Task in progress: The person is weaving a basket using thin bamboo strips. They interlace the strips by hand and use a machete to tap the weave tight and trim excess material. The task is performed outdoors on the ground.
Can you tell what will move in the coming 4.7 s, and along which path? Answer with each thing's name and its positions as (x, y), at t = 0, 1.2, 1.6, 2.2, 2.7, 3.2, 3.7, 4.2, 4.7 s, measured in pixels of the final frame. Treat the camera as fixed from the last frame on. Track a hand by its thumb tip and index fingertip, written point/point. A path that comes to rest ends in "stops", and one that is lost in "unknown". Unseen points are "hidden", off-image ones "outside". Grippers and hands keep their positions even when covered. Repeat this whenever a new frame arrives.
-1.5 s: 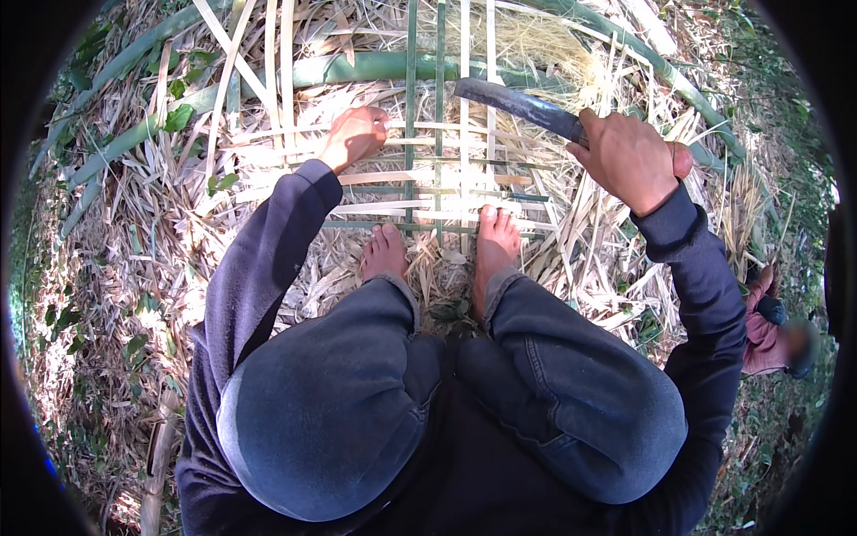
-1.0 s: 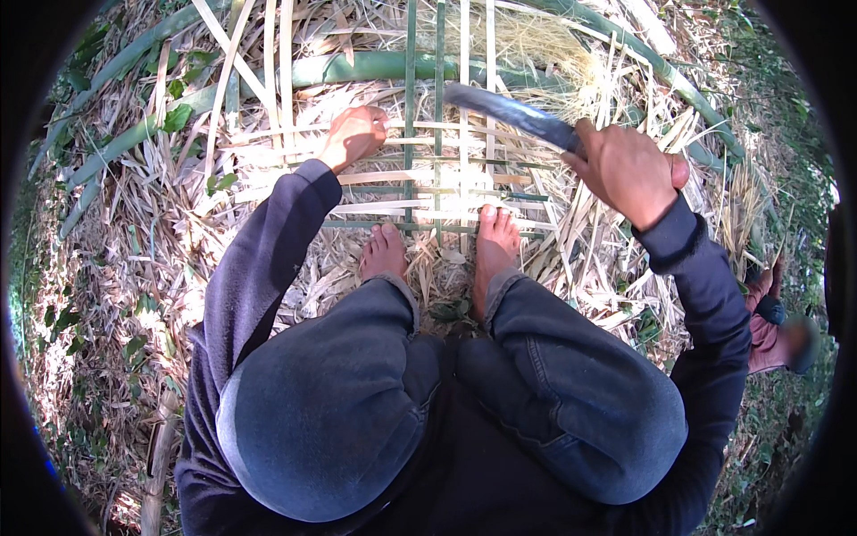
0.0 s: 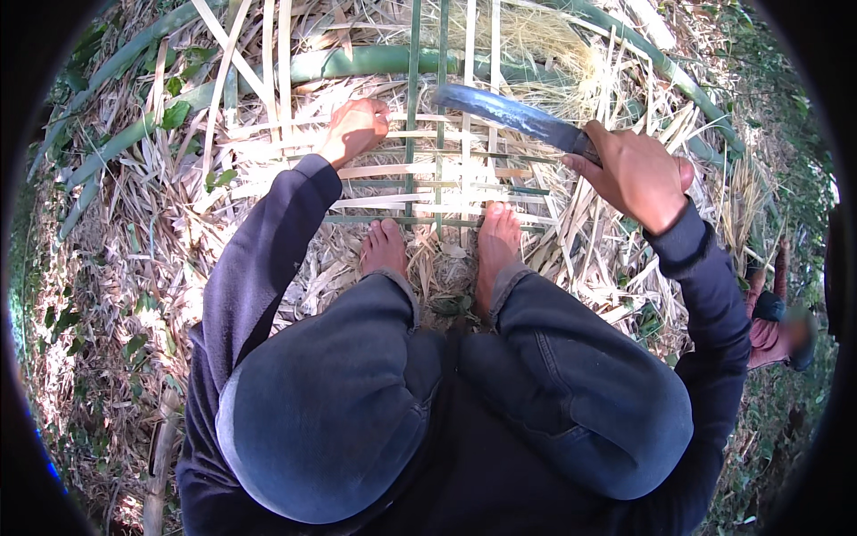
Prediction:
machete: (546, 129) (578, 146) (678, 192) (565, 130) (554, 123) (544, 122) (555, 125) (573, 121) (593, 138)
left hand: (386, 119)/(385, 115) (380, 111)/(382, 97) (413, 161)/(411, 143) (379, 121)/(380, 104) (375, 108)/(379, 105) (379, 106)/(382, 104) (381, 107)/(387, 104) (382, 108)/(390, 103) (398, 108)/(403, 103)
right hand: (583, 157)/(603, 146) (622, 193)/(642, 190) (691, 262)/(701, 279) (609, 161)/(611, 139) (599, 148)/(599, 130) (600, 143)/(605, 136) (605, 146)/(607, 142) (617, 146)/(619, 140) (616, 184)/(632, 169)

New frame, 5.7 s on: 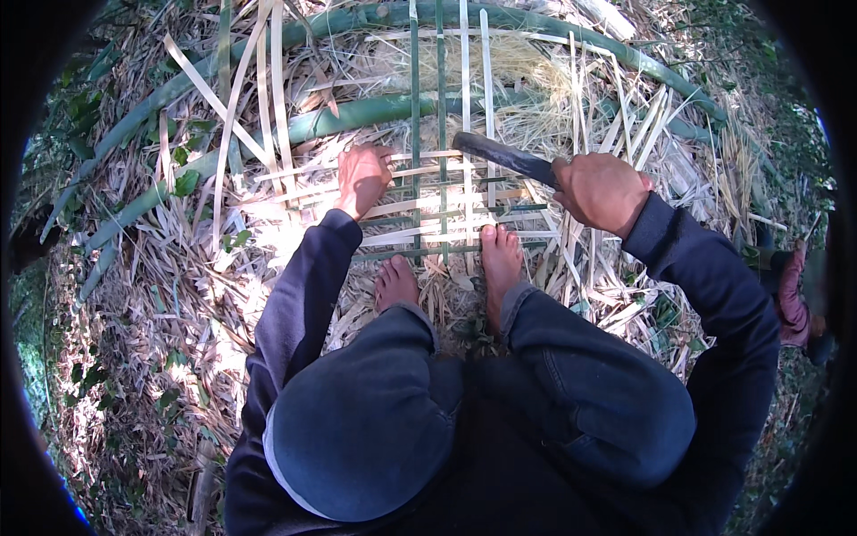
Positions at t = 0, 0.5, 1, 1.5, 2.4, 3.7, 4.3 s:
machete: (532, 166) (534, 163) (515, 170) (600, 152) (596, 265) (438, 188) (451, 183)
left hand: (385, 158)/(388, 151) (384, 160)/(387, 152) (383, 160)/(387, 153) (388, 146)/(385, 140) (400, 136)/(395, 132) (419, 275)/(418, 266) (419, 276)/(421, 260)
right hand: (559, 196)/(569, 174) (562, 193)/(572, 170) (553, 189)/(559, 177) (610, 213)/(622, 204) (532, 277)/(547, 262) (519, 186)/(485, 159) (524, 175)/(484, 153)

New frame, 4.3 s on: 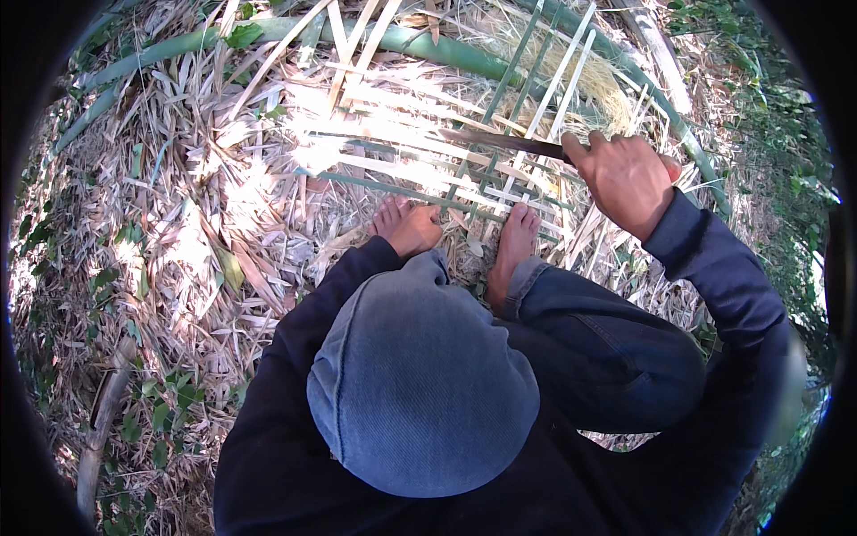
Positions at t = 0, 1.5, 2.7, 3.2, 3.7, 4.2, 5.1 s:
machete: (536, 147) (525, 182) (579, 141) (554, 152) (555, 162) (650, 202) (616, 261)
left hand: (433, 227)/(437, 214) (432, 228)/(451, 215) (444, 232)/(456, 224) (442, 232)/(446, 228) (446, 232)/(455, 225) (455, 185)/(452, 181) (411, 135)/(412, 129)
right hand: (600, 170)/(576, 137) (597, 203)/(575, 167) (618, 171)/(610, 142) (608, 180)/(592, 149) (596, 182)/(584, 159) (631, 257)/(644, 243) (553, 313)/(553, 321)

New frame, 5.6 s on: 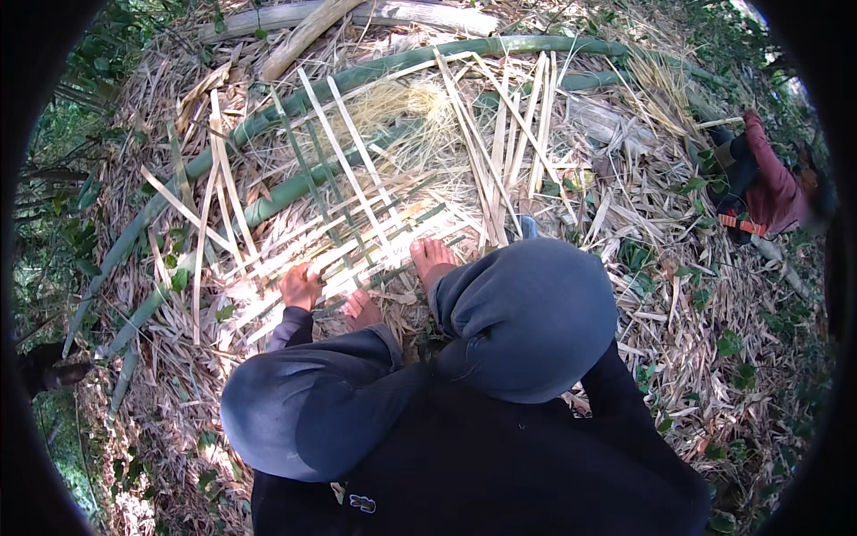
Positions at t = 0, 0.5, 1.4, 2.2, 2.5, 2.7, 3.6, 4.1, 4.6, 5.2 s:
machete: (529, 228) (412, 212) stops
thin bamboo strip, green on one side: (479, 141) (477, 135) (478, 136) (460, 127) (323, 268) (318, 263) (303, 235) stops
left hand: (313, 275)/(308, 270) (307, 283)/(304, 275) (306, 284)/(304, 275) (334, 281)/(333, 275) (308, 261)/(319, 250) (296, 261)/(310, 256) (311, 234)/(312, 226) (310, 235)/(310, 227) (310, 237)/(311, 228) (315, 235)/(311, 234)
right hand: (536, 281)/(546, 288) (483, 176)/(490, 178) (481, 161)/(477, 163) (473, 152)/(465, 162) (410, 260)/(415, 265) (407, 247)/(418, 252) (398, 179)/(404, 182) stops

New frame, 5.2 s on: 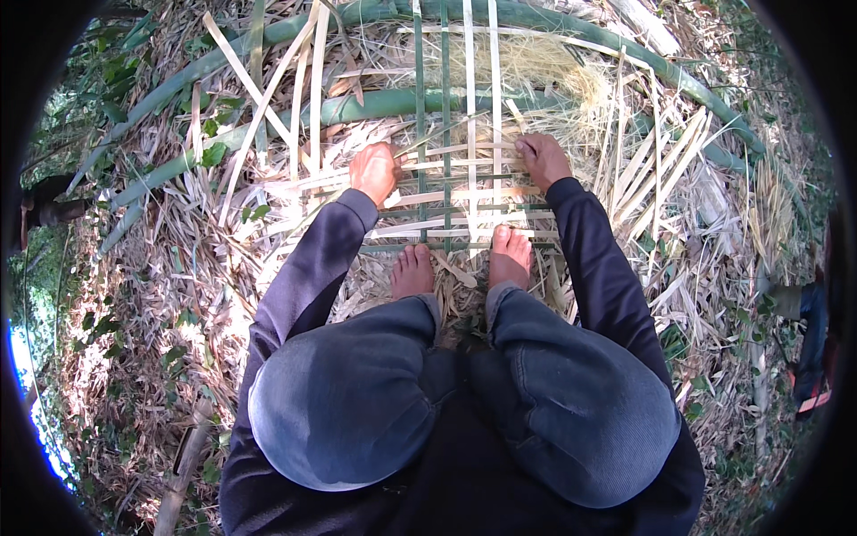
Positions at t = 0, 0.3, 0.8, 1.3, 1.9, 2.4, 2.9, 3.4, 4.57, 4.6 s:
thin bamboo strip, green on one side: (386, 159) (385, 158) (385, 156) (297, 110) (370, 132) (571, 152) (527, 192) (564, 173) (565, 171) (572, 178)
left hand: (399, 162)/(394, 159) (404, 154)/(394, 152) (400, 152)/(392, 147) (242, 46)/(304, 33) (350, 119)/(361, 108) (463, 166)/(465, 152) (428, 205)/(427, 217) (371, 150)/(379, 160) (383, 161)/(387, 164) (388, 160)/(390, 158)
right hand: (520, 144)/(522, 148) (520, 149)/(523, 154) (518, 146)/(522, 148) (442, 209)/(443, 172) (494, 205)/(490, 217) (536, 161)/(522, 158) (528, 189)/(530, 178) (563, 174)/(571, 177) (571, 182)/(571, 173) (569, 185)/(568, 174)

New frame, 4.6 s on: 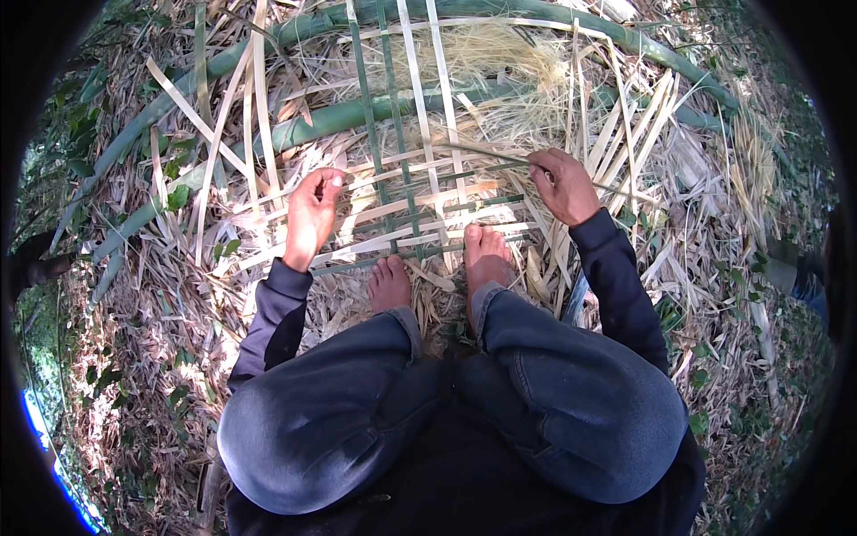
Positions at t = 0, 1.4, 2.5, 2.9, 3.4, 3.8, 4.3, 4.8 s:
thin bamboo strip, green on one side: (536, 165) (515, 124) (497, 93) (488, 88) (457, 90) (475, 90) (476, 83) (468, 71)
left hand: (343, 178)/(345, 175) (380, 68)/(381, 66) (380, 73)/(392, 64) (385, 73)/(393, 62) (381, 73)/(393, 64) (369, 83)/(368, 72) (362, 100)/(354, 99) (361, 101)/(354, 98)
right hand: (534, 173)/(531, 162) (525, 126)/(528, 129) (502, 93)/(505, 97) (492, 86)/(494, 89) (463, 86)/(468, 90) (478, 82)/(486, 88) (501, 85)/(512, 87) (493, 71)/(508, 71)

